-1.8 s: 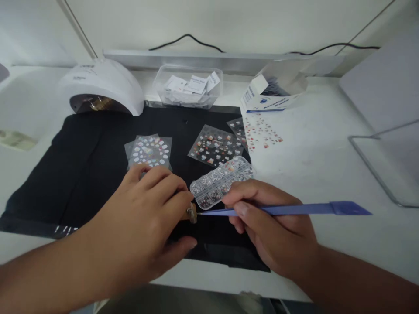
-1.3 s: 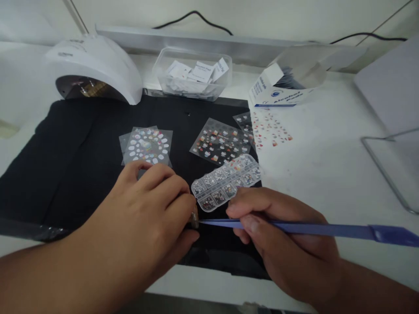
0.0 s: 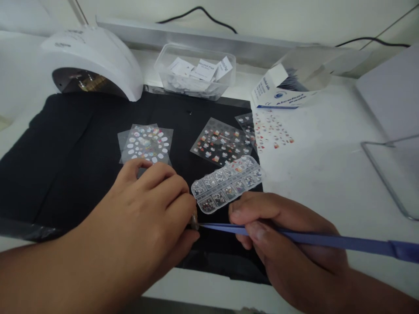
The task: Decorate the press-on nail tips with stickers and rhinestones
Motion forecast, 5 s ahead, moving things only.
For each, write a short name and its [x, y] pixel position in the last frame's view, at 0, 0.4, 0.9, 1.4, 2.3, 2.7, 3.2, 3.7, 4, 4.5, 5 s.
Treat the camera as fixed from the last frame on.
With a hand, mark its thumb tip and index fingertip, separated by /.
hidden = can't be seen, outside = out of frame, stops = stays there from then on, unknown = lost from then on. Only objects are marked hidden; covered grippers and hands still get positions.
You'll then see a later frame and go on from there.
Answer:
blue tweezers: [309, 239] [307, 240] [312, 243] [322, 247] [351, 199] [346, 197] [344, 197] [349, 195] [360, 190] [371, 192] hidden
clear sticker sheet with neon designs: [141, 150] [141, 150] [141, 150] [141, 150] [141, 150] [141, 150] [141, 150] [141, 150] [141, 150] [141, 150] [151, 154]
sticker sheet with white ovals: [148, 146] [148, 146] [148, 146] [148, 146] [148, 146] [148, 146] [148, 146] [148, 146] [148, 146] [156, 145] [158, 141]
left hand: [195, 219]/[188, 219] [192, 219]/[190, 215] [186, 227]/[195, 234] [201, 227]/[198, 224] [204, 221]/[204, 225] [197, 220]/[196, 225] [197, 219]/[203, 216] [195, 225]/[207, 211] [137, 149]/[139, 112] [156, 144]/[162, 126] [157, 144]/[161, 126]
right hand: [243, 220]/[230, 224] [244, 221]/[232, 228] [244, 222]/[231, 229] [245, 223]/[232, 228] [268, 178]/[270, 185] [271, 183]/[269, 182] [272, 184]/[267, 183] [273, 180]/[271, 179] [287, 171]/[282, 175] [292, 166]/[283, 171] unknown

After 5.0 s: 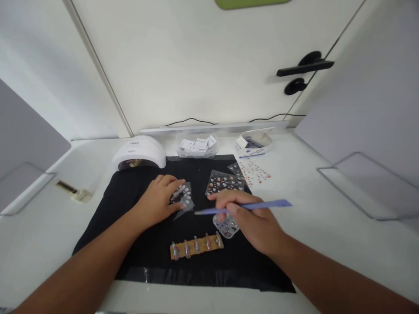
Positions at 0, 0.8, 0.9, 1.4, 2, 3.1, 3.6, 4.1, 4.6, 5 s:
blue tweezers: [244, 207] [219, 200] [218, 202] [219, 219] [235, 213] [231, 227] [250, 239] [246, 237] [239, 230] [236, 225]
clear sticker sheet with neon designs: [181, 205] [182, 201] [181, 196] [180, 198] [191, 185] [185, 196] [186, 208] [189, 206] [186, 207] [188, 215]
sticker sheet with white ovals: [181, 194] [183, 198] [175, 187] [171, 192] stops
tiny yellow nail sticker: hidden hidden hidden hidden hidden [188, 203] [189, 214] [192, 214] [191, 216] [193, 227]
left hand: [180, 197]/[181, 184] [178, 204]/[183, 187] [179, 205]/[185, 189] [183, 207]/[189, 191] [181, 203]/[173, 169] [185, 214]/[188, 193] [186, 219]/[191, 204] [186, 219]/[193, 208] [187, 218]/[193, 211] [188, 225]/[194, 226]
right hand: [225, 204]/[218, 210] [209, 200]/[199, 207] [208, 202]/[197, 209] [208, 225]/[194, 227] [232, 218]/[212, 211] [228, 238]/[204, 226] [249, 249]/[221, 237] [243, 248]/[218, 234] [237, 238]/[214, 229] [232, 230]/[212, 229]

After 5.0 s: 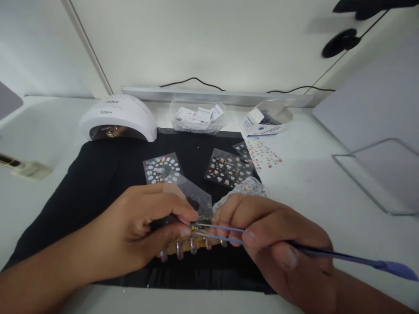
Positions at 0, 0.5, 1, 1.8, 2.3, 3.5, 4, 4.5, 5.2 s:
blue tweezers: [298, 249] [287, 247] [278, 246] [271, 245] [263, 241] [336, 255] [313, 244] [317, 239] [326, 239]
clear sticker sheet with neon designs: [189, 208] [191, 220] [189, 227] [187, 236] [186, 241] [169, 188] stops
tiny yellow nail sticker: [194, 226] [194, 243] [193, 254] [189, 261] [190, 270] [224, 267] [216, 258] [206, 249] [203, 247]
left hand: [186, 221]/[197, 224] [187, 236]/[196, 241] [188, 245]/[198, 253] [182, 255]/[195, 264] [181, 261]/[199, 267] [209, 254]/[207, 254] [206, 248]/[194, 265] [204, 239]/[194, 258] [201, 242]/[198, 255]
right hand: [281, 252]/[243, 250] [271, 256]/[237, 257] [268, 257]/[236, 267] [258, 253]/[230, 261] [253, 239]/[233, 258] [300, 250]/[280, 260] [284, 241]/[262, 251] [293, 234]/[271, 246] [303, 235]/[279, 247]

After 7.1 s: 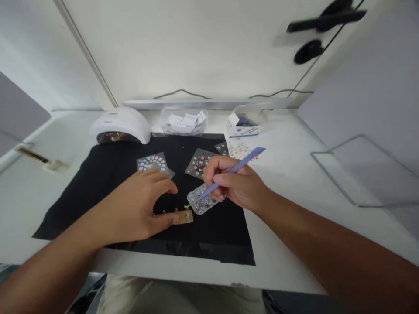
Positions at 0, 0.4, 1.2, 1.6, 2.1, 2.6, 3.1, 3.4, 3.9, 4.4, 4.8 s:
left hand: [176, 214]/[179, 197] [183, 221]/[184, 209] [183, 218]/[187, 214] [181, 218]/[186, 219] [181, 220]/[184, 221] [181, 217]/[186, 219] [181, 216]/[188, 219] [183, 217]/[188, 218] [181, 215]/[185, 216] [181, 213]/[185, 217] [180, 216]/[183, 220]
right hand: [212, 178]/[211, 179] [205, 182]/[205, 182] [202, 186]/[201, 186] [203, 186]/[202, 187] stops

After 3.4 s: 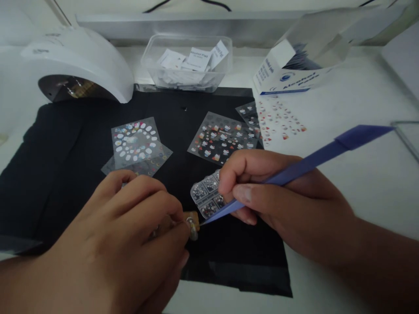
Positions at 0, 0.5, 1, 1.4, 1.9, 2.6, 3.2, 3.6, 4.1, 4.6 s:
blue tweezers: [293, 173] [294, 173] [292, 172] [293, 173] [294, 173] [294, 173] [294, 173] [336, 148] hidden hidden
left hand: [181, 234]/[190, 233] [178, 233]/[185, 233] [178, 230]/[185, 232] [177, 231]/[183, 236] [178, 231]/[179, 237] [180, 231]/[173, 243] [180, 229]/[189, 230] [176, 222]/[203, 230] [177, 218]/[207, 234] [180, 216]/[203, 232]
right hand: [227, 188]/[226, 197] [228, 187]/[227, 194] [225, 188]/[225, 194] [227, 187]/[223, 196] [228, 188]/[222, 196] [230, 188]/[225, 199] [226, 187]/[224, 196] [253, 164]/[263, 167] [304, 147]/[320, 143] [306, 147]/[317, 142]

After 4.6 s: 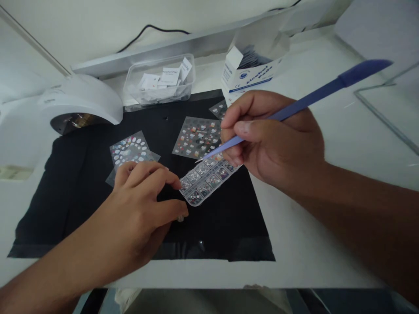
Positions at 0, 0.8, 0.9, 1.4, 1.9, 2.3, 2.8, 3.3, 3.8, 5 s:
blue tweezers: [290, 111] [300, 109] [302, 107] [301, 105] [262, 108] [299, 84] hidden hidden [278, 156] hidden
clear sticker sheet with neon designs: [133, 167] [133, 167] [133, 167] [133, 167] [133, 167] [133, 167] [133, 167] [133, 167] [133, 167] [111, 181]
sticker sheet with white ovals: [130, 153] [130, 153] [130, 153] [130, 153] [130, 153] [130, 153] [130, 153] [110, 153] [119, 150] [46, 150]
right hand: [233, 130]/[232, 125] [230, 128]/[245, 127] [233, 128]/[242, 125] [234, 119]/[244, 122] [226, 108]/[226, 119] [244, 84]/[244, 75] [285, 68]/[285, 67] [259, 125]/[248, 119] [223, 143]/[212, 140] unknown

